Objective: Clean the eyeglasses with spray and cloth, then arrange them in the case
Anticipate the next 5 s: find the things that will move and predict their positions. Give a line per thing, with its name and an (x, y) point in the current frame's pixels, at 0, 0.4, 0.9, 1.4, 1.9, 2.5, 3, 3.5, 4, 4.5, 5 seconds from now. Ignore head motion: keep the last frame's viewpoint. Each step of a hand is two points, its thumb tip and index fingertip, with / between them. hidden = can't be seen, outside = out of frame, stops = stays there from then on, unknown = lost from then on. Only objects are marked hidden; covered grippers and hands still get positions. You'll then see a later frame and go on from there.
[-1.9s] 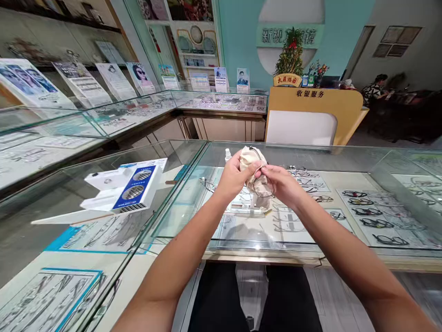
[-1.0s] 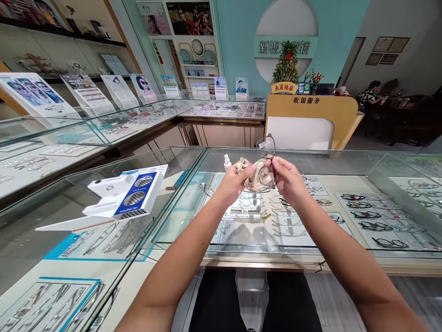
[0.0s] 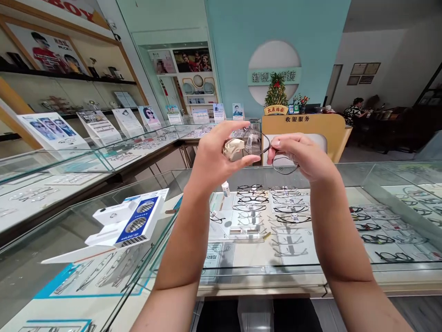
thin-rimmed eyeglasses with tag: (268, 150) (254, 141) (246, 124) (249, 121) stops
cream cleaning cloth: (234, 148) (217, 145) (206, 137) (210, 138) (212, 140) (211, 139) (213, 139) stops
left hand: (265, 157)/(250, 130) (252, 158)/(230, 127) (241, 141)/(219, 119) (242, 135)/(220, 115) (240, 134)/(220, 121) (242, 136)/(221, 117) (241, 136)/(221, 118) (244, 138)/(224, 117) (241, 136)/(213, 115) stops
right hand: (270, 142)/(270, 159) (277, 132)/(269, 135) (263, 140)/(274, 116) (267, 137)/(279, 114) (267, 136)/(275, 116) (261, 140)/(271, 129) (261, 140)/(272, 130) (267, 135)/(279, 101) (270, 133)/(274, 106) (283, 122)/(275, 114) (284, 121)/(274, 119)

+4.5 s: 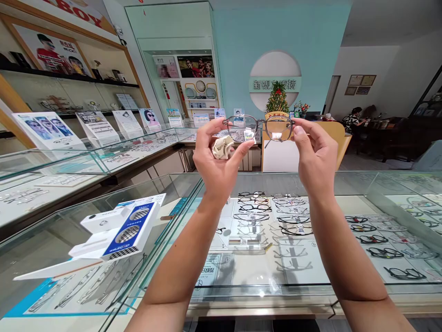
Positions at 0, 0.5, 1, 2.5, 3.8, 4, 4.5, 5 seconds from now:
thin-rimmed eyeglasses with tag: (260, 127) (259, 128) (257, 127) (260, 132) (258, 174) (259, 213) (253, 230) (259, 229)
cream cleaning cloth: (223, 148) (221, 147) (223, 148) (227, 150) (224, 170) (223, 180) (246, 203) (248, 209)
left hand: (253, 142)/(224, 120) (252, 141)/(222, 118) (251, 141)/(224, 118) (261, 147)/(228, 126) (236, 163)/(226, 175) (232, 175)/(224, 184) (252, 206)/(245, 209) (250, 213)/(250, 214)
right hand: (296, 128)/(286, 119) (296, 127)/(284, 124) (297, 127)/(286, 118) (294, 126)/(287, 132) (264, 186)/(265, 189) (254, 214)/(257, 215) (255, 231)/(257, 233) (262, 199)/(280, 208)

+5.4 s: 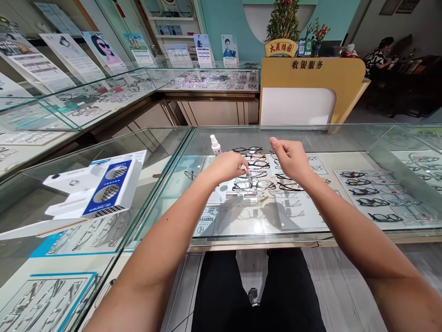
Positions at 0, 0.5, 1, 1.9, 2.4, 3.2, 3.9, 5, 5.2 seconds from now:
dark-rimmed eyeglasses with tag: (252, 172) hidden hidden hidden (273, 113) hidden hidden hidden hidden
cream cleaning cloth: (243, 168) (231, 154) (242, 160) (242, 155) (242, 152) (243, 150) hidden (197, 152) (197, 152)
small white spray bottle: (215, 146) (215, 146) (215, 146) (215, 146) (215, 146) (215, 146) (215, 146) (230, 140) (228, 144)
left hand: (243, 172)/(246, 175) (250, 138)/(245, 144) (263, 145)/(254, 148) (263, 149)/(260, 146) (262, 146)/(255, 147) (260, 145)/(255, 140) (212, 149)/(197, 132) (231, 120)/(238, 144) (217, 111)/(233, 152)
right hand: (270, 137)/(288, 156) (266, 147)/(274, 159) (261, 149)/(264, 153) (267, 143)/(285, 128) (281, 147)/(285, 129) (258, 154)/(252, 153) (272, 142)/(263, 144) (272, 139)/(261, 144) (267, 144)/(256, 152)

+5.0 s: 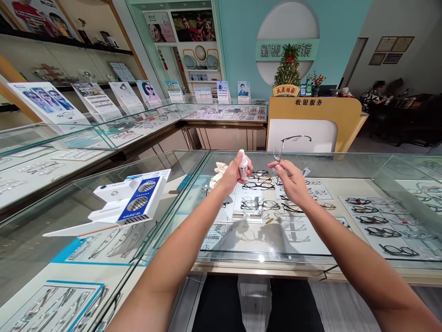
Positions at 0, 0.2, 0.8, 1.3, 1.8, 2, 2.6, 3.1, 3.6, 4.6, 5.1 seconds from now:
dark-rimmed eyeglasses with tag: (282, 157) (275, 160) (262, 168) (263, 167) (276, 162) (279, 161) (281, 163) (280, 163) (280, 164) (281, 161) (271, 168)
cream cleaning cloth: (218, 173) (218, 173) (218, 173) (218, 173) (218, 173) (218, 173) (218, 173) (218, 173) (223, 171) (263, 173) (265, 176)
small white spray bottle: (243, 165) (241, 168) (247, 170) (250, 171) (257, 175) (229, 153) (203, 162) (205, 163) stops
left hand: (245, 150)/(248, 168) (236, 144)/(245, 174) (256, 162)/(249, 175) (260, 167)/(251, 178) (267, 177)/(256, 181) (236, 154)/(232, 157) (209, 167)/(205, 163) (210, 156)/(204, 149) (217, 181)/(214, 174) (253, 160)/(257, 168) (263, 161)/(256, 173)
right hand: (276, 165)/(267, 169) (272, 169)/(263, 175) (263, 178)/(256, 186) (265, 177)/(257, 184) (274, 165)/(266, 172) (280, 161)/(270, 166) (283, 158)/(275, 163) (283, 158)/(275, 163) (283, 159)/(275, 164) (283, 160)/(273, 164) (272, 169)/(265, 181)

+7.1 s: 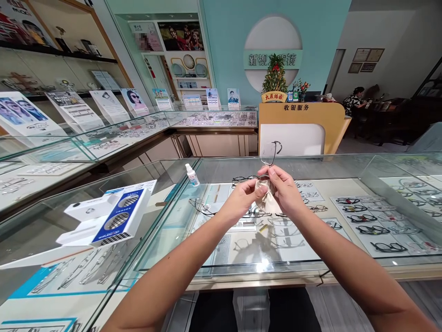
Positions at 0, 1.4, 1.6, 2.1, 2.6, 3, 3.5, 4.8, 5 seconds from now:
dark-rimmed eyeglasses with tag: (268, 166) (264, 171) (262, 171) (264, 171) (263, 170) (272, 166) (255, 175) (255, 181) (256, 178)
cream cleaning cloth: (264, 194) (256, 192) (257, 190) (255, 191) (256, 190) (252, 177) (252, 179) stops
left hand: (272, 189)/(267, 193) (262, 179)/(261, 187) (262, 179)/(258, 190) (262, 180)/(262, 178) (266, 182)/(265, 179) (242, 166)/(253, 173) (253, 172)/(255, 172) (246, 167)/(245, 181) (258, 177)/(253, 172)
right hand: (269, 168)/(259, 176) (260, 176)/(254, 180) (260, 178)/(254, 185) (259, 177)/(263, 184) (262, 174)/(264, 179) (274, 165)/(273, 172) (259, 180)/(263, 189) (256, 187)/(257, 195) (260, 181)/(263, 189)

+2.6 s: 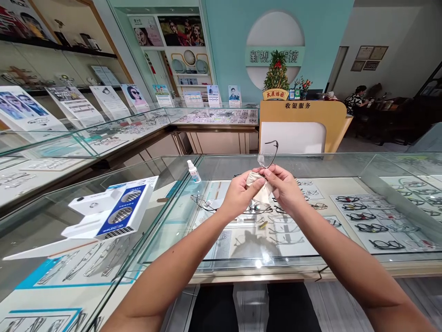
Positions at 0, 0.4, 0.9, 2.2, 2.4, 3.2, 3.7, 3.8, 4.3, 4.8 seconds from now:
dark-rimmed eyeglasses with tag: (264, 167) (274, 163) (257, 172) (257, 178) (257, 174) (271, 166) (271, 167) (272, 166) (261, 176) (262, 178)
cream cleaning cloth: (258, 186) (255, 173) (254, 175) (251, 178) (252, 177) (226, 164) (222, 176) (224, 183) stops
left hand: (268, 179)/(266, 176) (244, 163)/(254, 170) (255, 168)/(256, 169) (248, 164)/(246, 178) (260, 174)/(255, 169) (210, 146)/(216, 152) (215, 158)/(213, 157) (217, 159)/(214, 156) (259, 182)/(246, 153) (259, 180)/(248, 160)
right hand: (264, 170)/(265, 176) (276, 162)/(275, 169) (261, 176)/(264, 186) (258, 184)/(259, 192) (262, 177)/(264, 186) (273, 166)/(275, 176) (274, 165)/(275, 173) (274, 165)/(275, 174) (264, 175)/(267, 184) (272, 165)/(270, 175)

